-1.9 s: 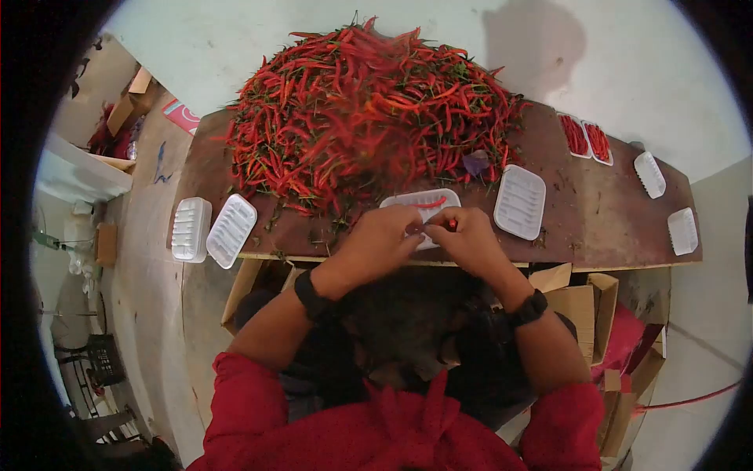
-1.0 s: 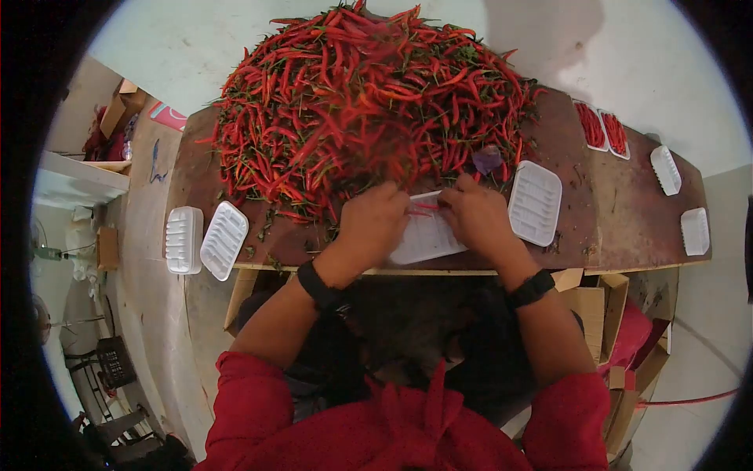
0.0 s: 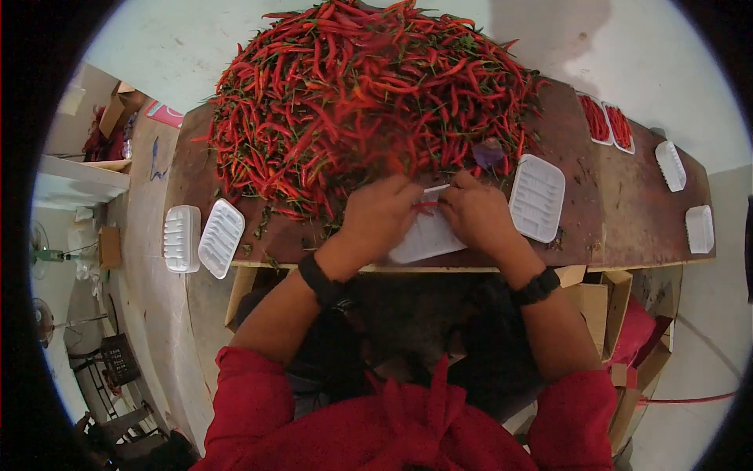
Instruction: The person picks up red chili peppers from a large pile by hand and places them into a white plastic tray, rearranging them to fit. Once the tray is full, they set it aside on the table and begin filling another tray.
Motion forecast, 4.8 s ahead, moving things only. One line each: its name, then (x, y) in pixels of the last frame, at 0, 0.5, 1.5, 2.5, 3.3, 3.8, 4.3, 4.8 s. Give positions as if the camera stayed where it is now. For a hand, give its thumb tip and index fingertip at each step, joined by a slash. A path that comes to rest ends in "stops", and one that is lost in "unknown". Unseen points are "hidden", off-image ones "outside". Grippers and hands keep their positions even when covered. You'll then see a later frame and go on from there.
red chili pepper: (424, 207) (428, 208) (435, 206) (449, 209) (435, 210) stops
left hand: (411, 214)/(415, 194) (415, 214)/(414, 201) (418, 211)/(416, 201) (438, 228)/(441, 209) (418, 213)/(412, 215) (415, 222)/(417, 212) (413, 227)/(420, 219) (416, 226)/(426, 212)
right hand: (446, 206)/(450, 202) (445, 208)/(447, 200) (450, 213)/(448, 188) (458, 191)/(440, 181) (456, 217)/(458, 208) stops

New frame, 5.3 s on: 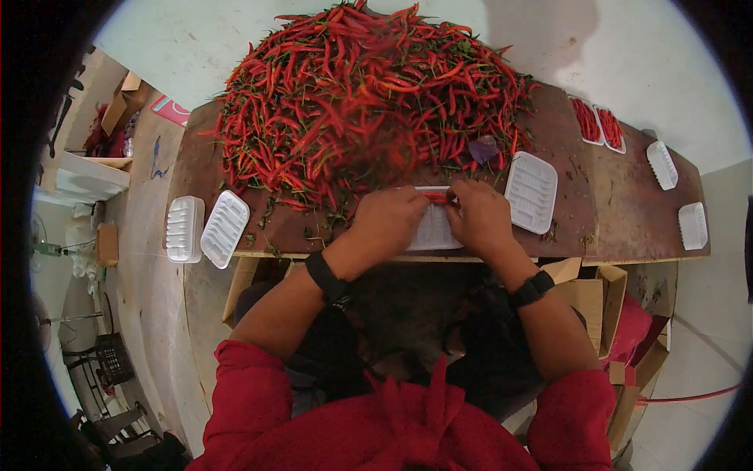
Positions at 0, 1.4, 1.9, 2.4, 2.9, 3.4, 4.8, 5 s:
red chili pepper: hidden hidden (406, 227) (401, 242) (412, 254) (420, 230) (426, 203) (426, 203)
left hand: (413, 216)/(426, 201) (386, 157)/(390, 147) (373, 220)/(381, 208) (383, 245)/(383, 234) (387, 266)/(379, 261) (408, 235)/(407, 220) (400, 210)/(397, 199) (400, 209)/(399, 198)
right hand: (451, 207)/(456, 197) (456, 211)/(461, 200) (412, 231)/(412, 216) (415, 246)/(417, 234) (424, 255)/(428, 247) (428, 236)/(424, 226) (450, 210)/(453, 191) (451, 212)/(454, 194)

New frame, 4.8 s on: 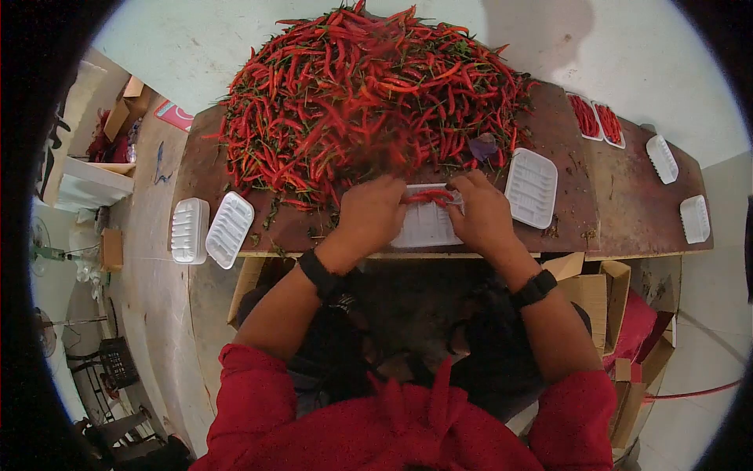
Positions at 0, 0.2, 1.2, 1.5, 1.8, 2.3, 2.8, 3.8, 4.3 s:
left hand: (402, 207)/(400, 196) (403, 206)/(401, 196) (401, 207)/(400, 193) (401, 208)/(401, 193) (401, 206)/(401, 193) (399, 205)/(402, 193) (402, 206)/(403, 191) (359, 154)/(352, 147) (349, 196)/(348, 194)
right hand: (452, 207)/(454, 188) (453, 209)/(455, 190) (455, 200)/(453, 189) (456, 207)/(456, 191) (457, 204)/(456, 192) (458, 204)/(456, 193) (456, 201)/(455, 188) (453, 205)/(455, 187) (406, 221)/(398, 219)

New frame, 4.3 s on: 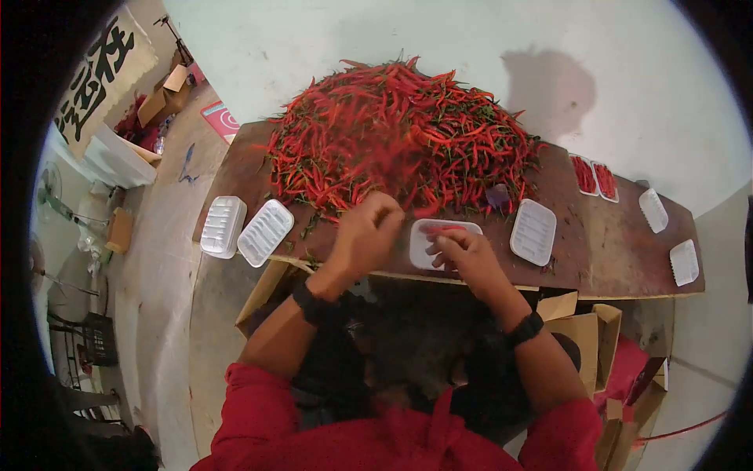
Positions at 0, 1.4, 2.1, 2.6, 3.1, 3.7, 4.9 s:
red chili pepper: (409, 198) (477, 239) (453, 240) stops
left hand: (396, 214)/(394, 213) (461, 265)/(460, 258) (437, 239)/(437, 229) (437, 239)/(438, 227) (437, 240)/(438, 228) (440, 243)/(443, 227) (435, 231)/(435, 217)
right hand: (437, 240)/(429, 241) (475, 246)/(469, 243) (472, 246)/(472, 237) (470, 244)/(470, 234) (472, 242)/(471, 231) (476, 245)/(476, 234) (478, 243)/(481, 233)

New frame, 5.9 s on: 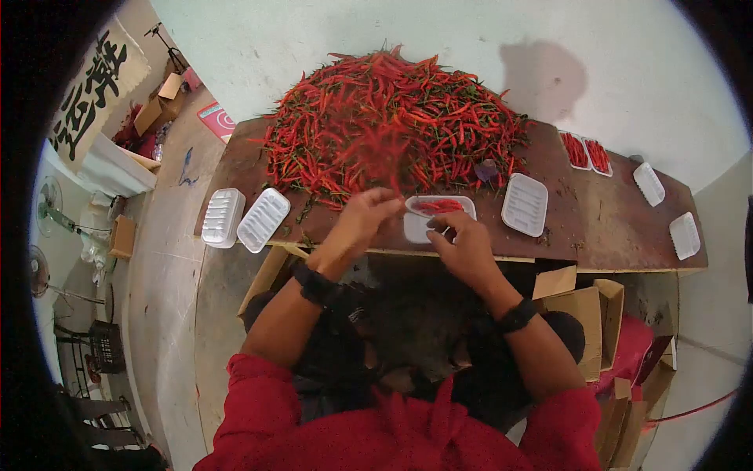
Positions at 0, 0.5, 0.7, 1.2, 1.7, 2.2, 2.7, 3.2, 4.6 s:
red chili pepper: (397, 186) (418, 213) (424, 212) (434, 222) (436, 208) (445, 204) (441, 201) (439, 202) (437, 207)
left hand: (396, 199)/(401, 199) (423, 231)/(425, 233) (427, 226)/(427, 228) (432, 233)/(428, 227) (417, 218)/(417, 210) (423, 218)/(423, 209) (419, 217)/(420, 208) (419, 218)/(420, 207) (375, 174)/(377, 164)
right hand: (431, 235)/(436, 224) (434, 248)/(438, 241) (438, 248)/(439, 242) (438, 256)/(445, 257) (464, 231)/(466, 222) (461, 222)/(464, 213) (452, 225)/(450, 215) (453, 222)/(450, 210) (455, 220)/(453, 209)

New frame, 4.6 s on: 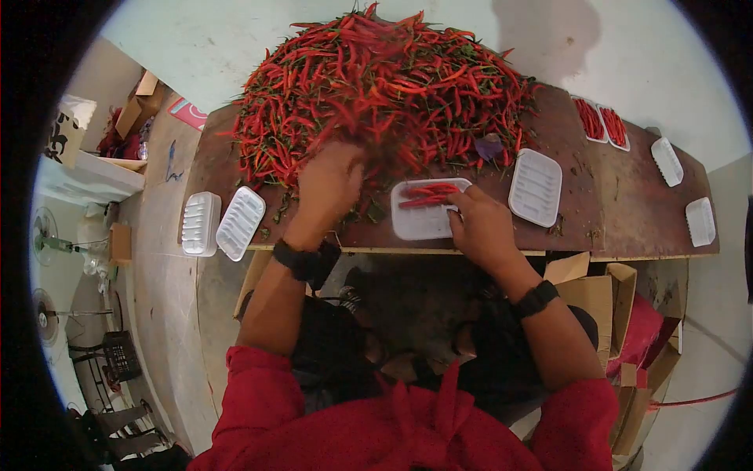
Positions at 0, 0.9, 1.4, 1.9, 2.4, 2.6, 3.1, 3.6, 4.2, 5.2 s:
red chili pepper: hidden hidden (405, 222) (430, 256) (449, 267) (512, 249) hidden hidden hidden hidden
left hand: (353, 163)/(354, 151) (348, 152)/(344, 147) (377, 189)/(378, 196) (416, 225)/(412, 228) (423, 234)/(413, 228) (420, 247)/(411, 238) (421, 281)/(413, 271) (387, 255)/(387, 242) (362, 171)/(360, 161) (390, 232)/(397, 220)
right hand: (453, 213)/(450, 200) (446, 218)/(443, 204) (427, 225)/(421, 206) (417, 238)/(412, 236) (436, 239)/(433, 241) (500, 219)/(501, 223) (584, 288)/(591, 285) (476, 267)/(480, 246) (440, 251)/(445, 234) (409, 230)/(401, 239)

